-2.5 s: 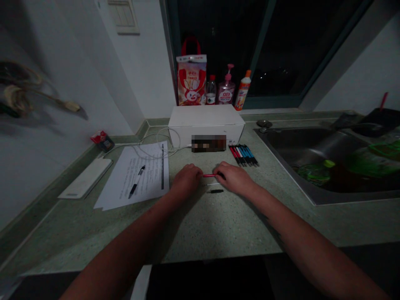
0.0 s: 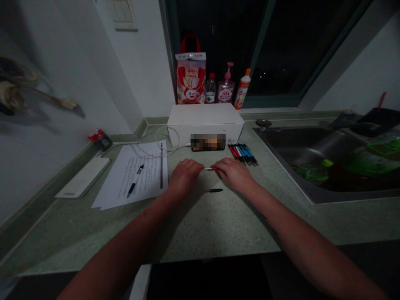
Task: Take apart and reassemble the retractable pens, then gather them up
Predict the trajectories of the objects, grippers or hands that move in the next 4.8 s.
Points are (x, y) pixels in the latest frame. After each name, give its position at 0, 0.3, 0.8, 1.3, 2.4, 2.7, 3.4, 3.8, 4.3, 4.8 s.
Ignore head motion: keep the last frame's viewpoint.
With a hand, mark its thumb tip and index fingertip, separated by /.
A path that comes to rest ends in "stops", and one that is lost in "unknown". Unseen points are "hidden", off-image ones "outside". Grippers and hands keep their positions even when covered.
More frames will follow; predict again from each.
red pen barrel: (217, 168) (217, 166) (221, 163) hidden (213, 173) (214, 174) (211, 174) (212, 174) (211, 177) (215, 176)
white ink refill: (208, 169) (209, 164) (214, 158) (206, 163) hidden hidden hidden hidden hidden hidden
black pen grip section: (215, 190) (215, 190) (216, 189) (193, 164) (201, 172) (202, 173) stops
left hand: (200, 170)/(203, 171) (203, 170)/(204, 160) (215, 189)/(217, 189) (194, 165)/(198, 161) (202, 174)/(206, 173) (203, 176)/(207, 174) (203, 176)/(207, 175) (205, 178)/(207, 177) (204, 178)/(209, 178) (203, 179)/(209, 173)
right hand: (218, 170)/(214, 169) (218, 169)/(213, 165) (223, 165)/(215, 158) (221, 167)/(211, 164) (210, 176)/(207, 174) (210, 176)/(208, 175) (208, 176)/(206, 178) (209, 178)/(209, 181) (209, 177)/(212, 185) (208, 179)/(209, 180)

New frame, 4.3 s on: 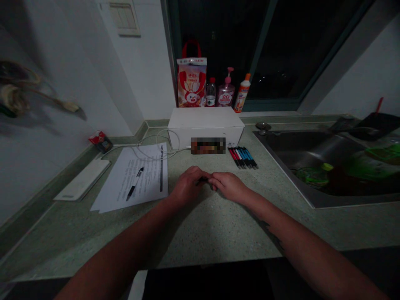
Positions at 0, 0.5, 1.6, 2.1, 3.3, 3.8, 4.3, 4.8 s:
red pen barrel: (211, 180) (215, 179) (214, 176) (214, 175) (217, 174) (218, 174) (217, 173) (218, 170)
black pen grip section: (202, 179) (203, 179) (206, 175) (205, 175) (206, 174) (205, 174) (207, 174) (202, 169)
left hand: (204, 181)/(209, 181) (203, 182)/(209, 176) (204, 175)/(202, 177) (203, 176)/(203, 176) (203, 174)/(202, 177) (206, 176)/(203, 178) (204, 173)/(201, 182) (201, 171)/(201, 170)
right hand: (209, 180)/(212, 188) (208, 182)/(209, 183) (209, 178)/(209, 180) (210, 178)/(209, 179) (211, 176)/(211, 176) (212, 175)/(212, 175) (212, 174)/(212, 174) (213, 172)/(211, 171)

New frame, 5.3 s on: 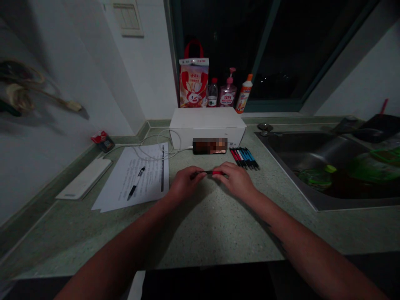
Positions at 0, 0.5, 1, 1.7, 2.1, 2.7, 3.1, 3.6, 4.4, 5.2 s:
left hand: (203, 174)/(204, 175) (202, 176)/(206, 176) (203, 177)/(208, 177) (203, 177)/(208, 177) (203, 178)/(207, 176) (204, 174)/(204, 176) (204, 174)/(203, 180) (205, 175)/(203, 180) (206, 179)/(207, 180) (208, 183)/(213, 183)

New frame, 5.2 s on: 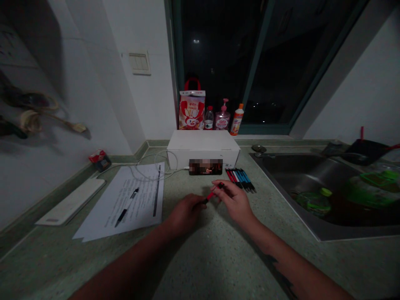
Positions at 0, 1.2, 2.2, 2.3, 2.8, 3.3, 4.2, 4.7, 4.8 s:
red pen barrel: (214, 193) (216, 193) (220, 188) stops
black pen grip section: (204, 202) (211, 208) (209, 196) (208, 197) (207, 197) (205, 196) (204, 191) stops
left hand: (204, 207)/(209, 207) (212, 216)/(211, 212) (205, 201)/(206, 203) (205, 201)/(206, 207) (204, 197)/(205, 202) (206, 202)/(203, 201) (205, 200)/(204, 195) (201, 197)/(201, 195) (200, 196)/(201, 194)
right hand: (214, 189)/(213, 184) (215, 190)/(219, 177) (220, 183)/(226, 175) (220, 183)/(226, 176) (219, 184)/(227, 178) stops

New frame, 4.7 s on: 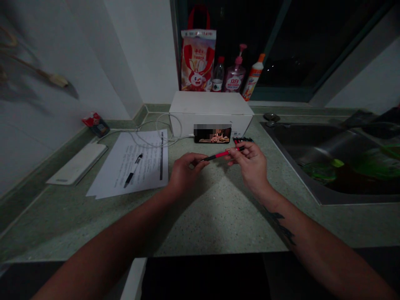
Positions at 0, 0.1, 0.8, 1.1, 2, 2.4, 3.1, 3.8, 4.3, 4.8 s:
red pen barrel: (226, 153) (226, 153) (225, 152) (225, 153) (219, 162) (219, 161) (218, 162) (221, 160) (230, 150) (227, 151)
white ink refill: hidden hidden hidden hidden hidden hidden hidden (213, 161) (204, 147) (206, 146)
black pen grip section: (209, 158) (209, 158) (210, 158) (207, 160) (203, 163) (205, 161) (206, 164) (208, 163) (198, 153) (200, 153)
left hand: (207, 162)/(207, 161) (206, 162)/(207, 160) (206, 161)/(205, 167) (208, 165)/(207, 164) (205, 166)/(204, 162) (206, 165)/(204, 150) (203, 166)/(205, 168) (203, 163)/(202, 171) (197, 157)/(198, 157) (199, 157)/(198, 157)
right hand: (229, 148)/(236, 146) (229, 149)/(236, 146) (230, 148)/(235, 147) (227, 150)/(231, 148) (218, 164)/(213, 163) (219, 161)/(214, 162) (218, 164)/(215, 163) (221, 161)/(218, 161) (229, 152)/(227, 150) (223, 154)/(225, 154)

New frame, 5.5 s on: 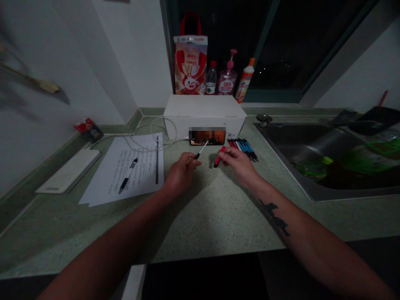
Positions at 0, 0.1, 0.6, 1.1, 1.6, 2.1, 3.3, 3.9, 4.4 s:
red pen barrel: (220, 157) (218, 158) (215, 164) (223, 156) (225, 152) (215, 164) (213, 167) stops
white ink refill: (203, 148) (203, 147) (204, 148) (207, 150) (209, 155) hidden hidden hidden hidden
black pen grip section: (196, 157) (196, 156) (197, 157) (198, 159) (198, 160) (201, 166) stops
left hand: (195, 161)/(196, 159) (195, 161)/(195, 159) (195, 162)/(196, 160) (197, 162)/(197, 161) (196, 163)/(198, 162) (198, 167)/(203, 168) stops
right hand: (218, 153)/(220, 155) (216, 155)/(218, 158) (213, 157)/(218, 164) (220, 151)/(220, 153) (220, 154)/(216, 152) (212, 164)/(208, 164) (210, 166)/(207, 170) (209, 169)/(208, 172) (208, 171)/(208, 168)

